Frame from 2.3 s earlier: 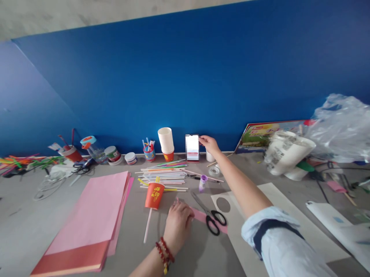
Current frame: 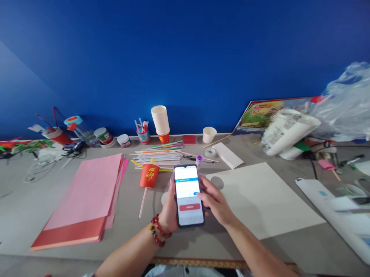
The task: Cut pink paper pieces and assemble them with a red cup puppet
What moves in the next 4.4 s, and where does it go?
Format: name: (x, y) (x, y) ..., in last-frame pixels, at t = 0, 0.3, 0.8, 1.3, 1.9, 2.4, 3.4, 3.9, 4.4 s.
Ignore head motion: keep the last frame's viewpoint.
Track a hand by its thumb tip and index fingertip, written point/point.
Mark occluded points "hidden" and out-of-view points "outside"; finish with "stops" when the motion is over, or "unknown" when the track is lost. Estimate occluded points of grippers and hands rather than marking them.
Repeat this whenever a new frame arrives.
left hand: (173, 178)/(201, 185) (173, 179)/(201, 185) (172, 178)/(203, 186) (173, 178)/(204, 187) (174, 178)/(200, 186) (174, 178)/(199, 185) (175, 178)/(205, 188) (177, 178)/(208, 191) (177, 179)/(207, 189)
right hand: (197, 192)/(192, 175) (197, 192)/(193, 175) (198, 190)/(194, 174) (199, 190)/(193, 174) (196, 193)/(193, 174) (195, 193)/(193, 174) (201, 179)/(195, 181) (202, 180)/(198, 183) (205, 180)/(200, 182)

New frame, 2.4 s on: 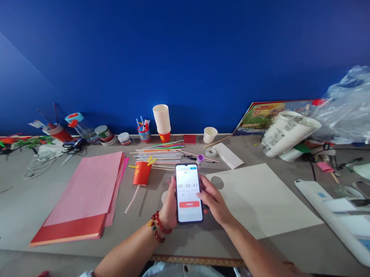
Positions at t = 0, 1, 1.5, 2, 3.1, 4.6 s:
smartphone: (188, 193) (190, 194) (191, 196) (194, 198) (193, 125) (190, 126)
left hand: (175, 177)/(200, 184) (175, 177)/(205, 187) (177, 177)/(209, 190) (177, 177)/(208, 189) (181, 179)/(204, 193) (219, 228)/(220, 227)
right hand: (196, 192)/(194, 173) (202, 178)/(195, 180) (203, 179)/(199, 182) (206, 180)/(200, 181) (203, 120)/(199, 123) (209, 179)/(205, 178)

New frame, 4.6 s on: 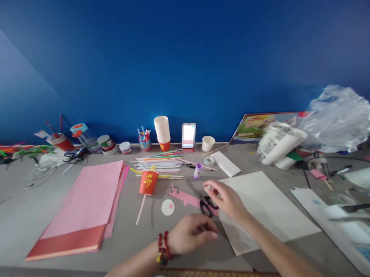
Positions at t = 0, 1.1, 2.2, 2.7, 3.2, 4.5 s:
black-handled scissors: (203, 201) (203, 201) (203, 201) (203, 201) (202, 199) (196, 224)
left hand: (219, 236)/(219, 236) (179, 194)/(182, 196) (172, 191)/(178, 191) (183, 201)/(185, 201) (184, 198)/(179, 201) (182, 204)/(175, 205)
right hand: (208, 187)/(204, 185) (189, 201)/(187, 199) (190, 200)/(189, 203) (186, 198)/(188, 197) (207, 208)/(209, 207) (196, 233)/(201, 232)

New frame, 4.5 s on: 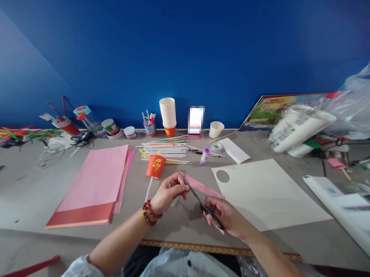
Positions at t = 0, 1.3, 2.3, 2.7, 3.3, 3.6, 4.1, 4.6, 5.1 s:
black-handled scissors: (203, 206) (206, 185) (201, 180) (192, 197) (189, 197) (189, 196) (189, 197) (189, 199) (188, 200)
small pink paper piece: (187, 188) (191, 188) (192, 191) (186, 181) stops
left hand: (189, 187)/(182, 187) (190, 187)/(186, 188) (193, 193)/(189, 194) (186, 180)/(182, 185) stops
right hand: (202, 214)/(208, 213) (196, 196)/(202, 192) (193, 188)/(199, 184) (189, 204)/(195, 205) (184, 205)/(192, 206) (184, 203)/(193, 206) (184, 204)/(193, 206) (186, 204)/(194, 207) (186, 207)/(193, 210)

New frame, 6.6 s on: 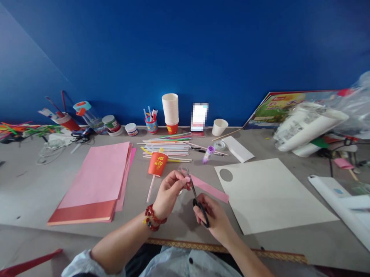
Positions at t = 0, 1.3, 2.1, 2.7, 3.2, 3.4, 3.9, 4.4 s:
black-handled scissors: (196, 202) (206, 205) (210, 207) (212, 206) (205, 192) (205, 189) (203, 203) (202, 204)
small pink paper piece: (187, 179) (190, 185) (193, 189) (194, 191) (197, 199) (196, 194) (190, 186) (190, 186)
left hand: (188, 178)/(185, 183) (193, 184)/(186, 187) (195, 190)/(188, 189) (196, 191)/(189, 192) (202, 201)/(195, 200) (198, 194)/(194, 195) (192, 184)/(187, 188) (192, 184)/(187, 187)
right hand: (191, 207)/(200, 210) (201, 208)/(212, 211) (207, 213)/(218, 214) (210, 214)/(221, 215) (199, 201)/(203, 193) (196, 198)/(203, 192) (199, 211)/(209, 209) (200, 214)/(208, 211)

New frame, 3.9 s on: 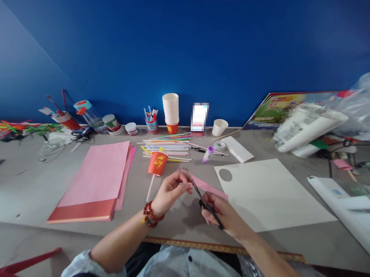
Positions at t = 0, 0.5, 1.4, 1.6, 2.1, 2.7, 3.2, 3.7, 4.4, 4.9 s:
black-handled scissors: (202, 202) (202, 202) (218, 187) (217, 186) (226, 196) stops
small pink paper piece: (190, 185) (190, 185) (190, 182) (188, 181) (185, 178) (191, 189) (193, 183) (196, 186) (220, 215) (203, 187)
purple and white glue stick: (208, 154) (208, 154) (208, 154) (208, 154) (208, 154) (208, 154) (208, 154) (209, 154) (234, 160) (237, 211)
purple glue stick cap: hidden hidden hidden hidden hidden hidden hidden hidden (205, 201) (186, 174)
left hand: (192, 183)/(187, 187) (192, 184)/(187, 187) (192, 180)/(190, 184) (191, 179)/(190, 183) (187, 176)/(185, 179) (192, 188)/(192, 190) (195, 184)/(190, 185) (198, 186)/(196, 188) (220, 212)/(213, 213) (203, 187)/(203, 188)
right hand: (199, 210)/(208, 208) (199, 213)/(208, 210) (217, 192)/(224, 194) (223, 189)/(227, 189) (208, 180)/(205, 172) (196, 189)/(193, 190) (195, 183)/(197, 186) (206, 159)/(213, 154) (235, 154)/(230, 161) (224, 205)/(226, 198)

